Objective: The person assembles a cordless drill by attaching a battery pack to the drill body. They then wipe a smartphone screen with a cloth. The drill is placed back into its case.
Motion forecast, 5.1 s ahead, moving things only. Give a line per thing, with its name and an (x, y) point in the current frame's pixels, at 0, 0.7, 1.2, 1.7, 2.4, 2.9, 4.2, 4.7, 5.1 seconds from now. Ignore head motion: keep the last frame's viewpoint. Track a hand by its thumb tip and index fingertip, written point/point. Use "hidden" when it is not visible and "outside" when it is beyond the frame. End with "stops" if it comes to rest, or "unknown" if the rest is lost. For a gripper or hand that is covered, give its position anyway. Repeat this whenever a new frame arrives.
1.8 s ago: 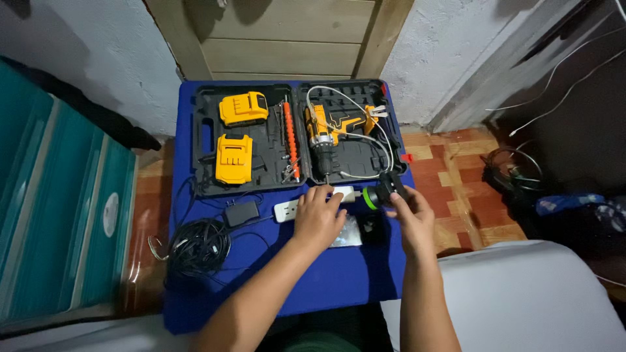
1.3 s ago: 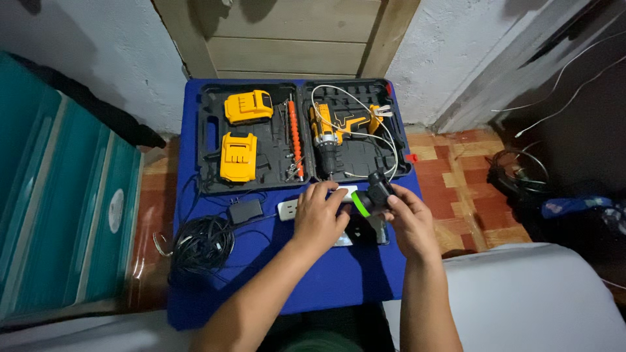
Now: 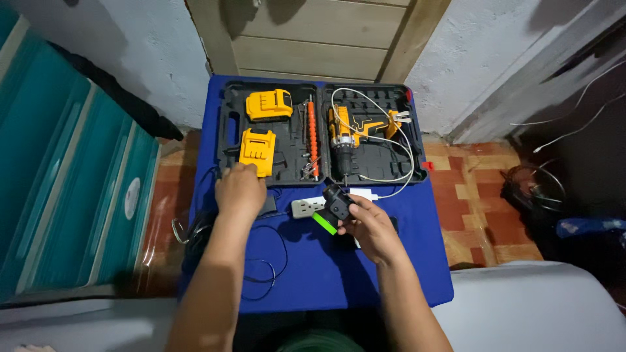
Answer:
black headlamp with green rim: (333, 208) (324, 209) (329, 209) (343, 200) (360, 215) (350, 233) (356, 216) stops
black charger with thin cable: (267, 205) (260, 206) (264, 207) (263, 205) (261, 203) (296, 182) (263, 203) stops
left hand: (261, 181)/(253, 174) (237, 177)/(236, 172) (266, 170)/(262, 164) (299, 194)/(305, 186) (314, 204)/(323, 203) (292, 174)/(307, 166) (324, 227)/(331, 202) (331, 233)/(334, 214) (327, 227)/(334, 206)
right hand: (353, 206)/(341, 198) (344, 207)/(331, 200) (349, 204)/(333, 198) (362, 191)/(331, 184) (385, 200)/(349, 189) (372, 216)/(339, 207) (379, 223)/(372, 192) (371, 235)/(374, 192) (358, 235)/(375, 190)

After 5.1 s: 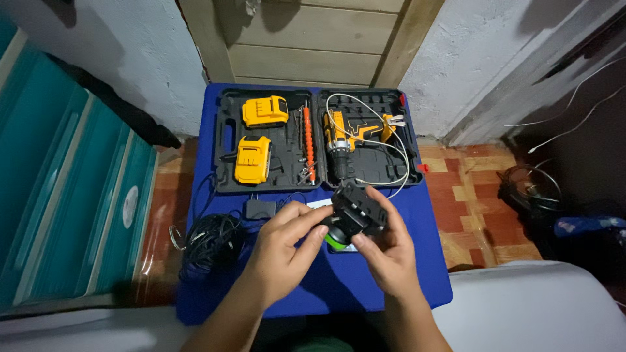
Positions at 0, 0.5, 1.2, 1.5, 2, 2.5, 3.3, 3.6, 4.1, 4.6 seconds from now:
black headlamp with green rim: (353, 217) (361, 213) (361, 212) (362, 210) (362, 216) (345, 216) (341, 216) (339, 216) (350, 224) (371, 212)
left hand: (323, 230)/(329, 210) (332, 240)/(333, 224) (336, 246)/(338, 227) (336, 245)/(338, 226) (323, 233)/(323, 220) (313, 221)/(320, 212) (303, 212)/(315, 203) (307, 216)/(314, 206) (320, 233)/(325, 222) (313, 234)/(322, 220)
right hand: (354, 237)/(370, 193) (355, 237)/(378, 192) (353, 238)/(378, 195) (353, 237)/(377, 193) (351, 237)/(378, 196) (343, 237)/(392, 199) (336, 247)/(385, 212) (326, 252)/(366, 207) (338, 250)/(365, 202) (400, 210)/(363, 192)

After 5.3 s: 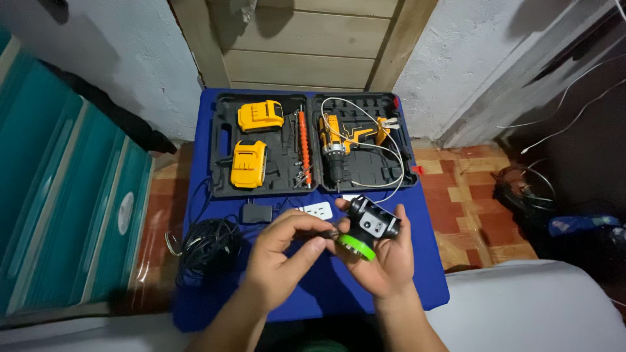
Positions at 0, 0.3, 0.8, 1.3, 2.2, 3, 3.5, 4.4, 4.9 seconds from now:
black headlamp with green rim: (367, 226) (363, 233) (359, 232) (356, 230) (354, 225) (358, 212) (362, 216) (298, 253) (295, 252)
black charger with thin cable: (255, 213) (257, 214) (257, 216) (257, 215) (257, 212) (279, 199) (267, 204) stops
left hand: (323, 242)/(327, 229) (329, 253)/(333, 233) (342, 259)/(342, 246) (341, 259)/(344, 241) (336, 245)/(340, 233) (290, 198)/(293, 179) (266, 193)/(268, 180) (264, 198)/(265, 187) (268, 203)/(267, 194)
right hand: (402, 206)/(340, 202) (400, 208)/(336, 204) (394, 212)/(336, 207) (384, 216)/(339, 206) (378, 213)/(342, 203) (376, 201)/(364, 197) (368, 205)/(368, 199) (298, 247)/(303, 238) (300, 246)/(304, 233)

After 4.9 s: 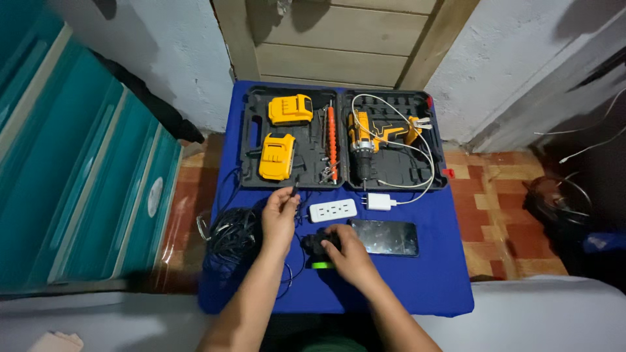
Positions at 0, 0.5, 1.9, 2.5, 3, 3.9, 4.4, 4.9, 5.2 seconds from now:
yellow battery pack: (277, 156) (277, 156) (277, 152) (276, 152) (283, 145) (284, 172) (277, 172) (314, 182) (330, 195)
left hand: (295, 199)/(293, 190) (293, 200)/(294, 191) (289, 173)/(261, 153) (288, 169)/(256, 148) (298, 165)/(268, 143) (299, 197)/(267, 171) (287, 195)/(260, 168) (315, 210)/(287, 168) (324, 219)/(311, 172)
right hand: (325, 243)/(329, 231) (324, 249)/(332, 226) (330, 239)/(339, 214) (336, 237)/(343, 212) (324, 259)/(328, 229) (330, 223)/(336, 198) (327, 223)/(335, 201) (335, 207)/(346, 180) (351, 195)/(349, 178)

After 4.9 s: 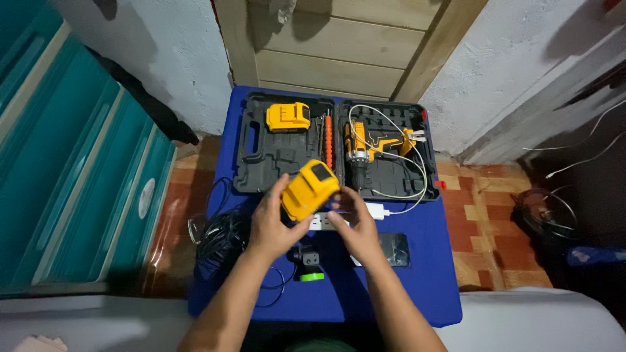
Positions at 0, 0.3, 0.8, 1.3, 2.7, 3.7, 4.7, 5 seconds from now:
yellow battery pack: (309, 190) (325, 204) (321, 201) (316, 200) (321, 175) (317, 179) (310, 181) (305, 181)
yellow and black cordless drill: (370, 146) (370, 146) (370, 146) (370, 146) (370, 142) (371, 115) (377, 133) (387, 148)
left hand: (309, 218)/(283, 175) (317, 228)/(306, 180) (335, 228)/(314, 180) (327, 222)/(312, 188) (333, 192)/(315, 166) (331, 196)/(313, 170) (323, 197)/(309, 170) (310, 190)/(306, 170)
right hand: (329, 216)/(341, 189) (345, 204)/(344, 186) (350, 203)/(333, 194) (349, 196)/(350, 186) (347, 167)/(366, 166) (366, 151)/(366, 155) (414, 167)/(377, 167) (426, 194)/(383, 188)

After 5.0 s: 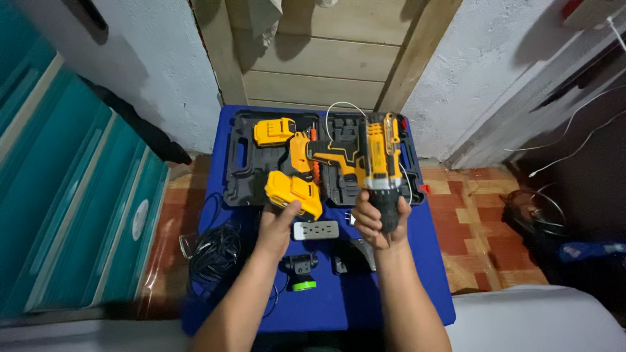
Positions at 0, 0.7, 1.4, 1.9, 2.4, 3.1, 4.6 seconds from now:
yellow battery pack: (292, 195) (270, 202) (279, 204) (278, 210) (293, 222) (291, 237) (290, 237)
yellow and black cordless drill: (364, 158) (378, 186) (370, 208) (367, 222) (364, 232) (360, 245) (346, 235)
left hand: (297, 203)/(293, 184) (240, 206)/(290, 177) (257, 214)/(291, 170) (246, 217)/(290, 173) (262, 223)/(308, 197) (254, 241)/(316, 209) (252, 230)/(335, 206)
right hand: (406, 200)/(366, 197) (413, 230)/(371, 227) (370, 259)/(348, 243) (347, 271)/(334, 231) (340, 275)/(335, 231) (337, 285)/(326, 231) (395, 219)/(393, 201)

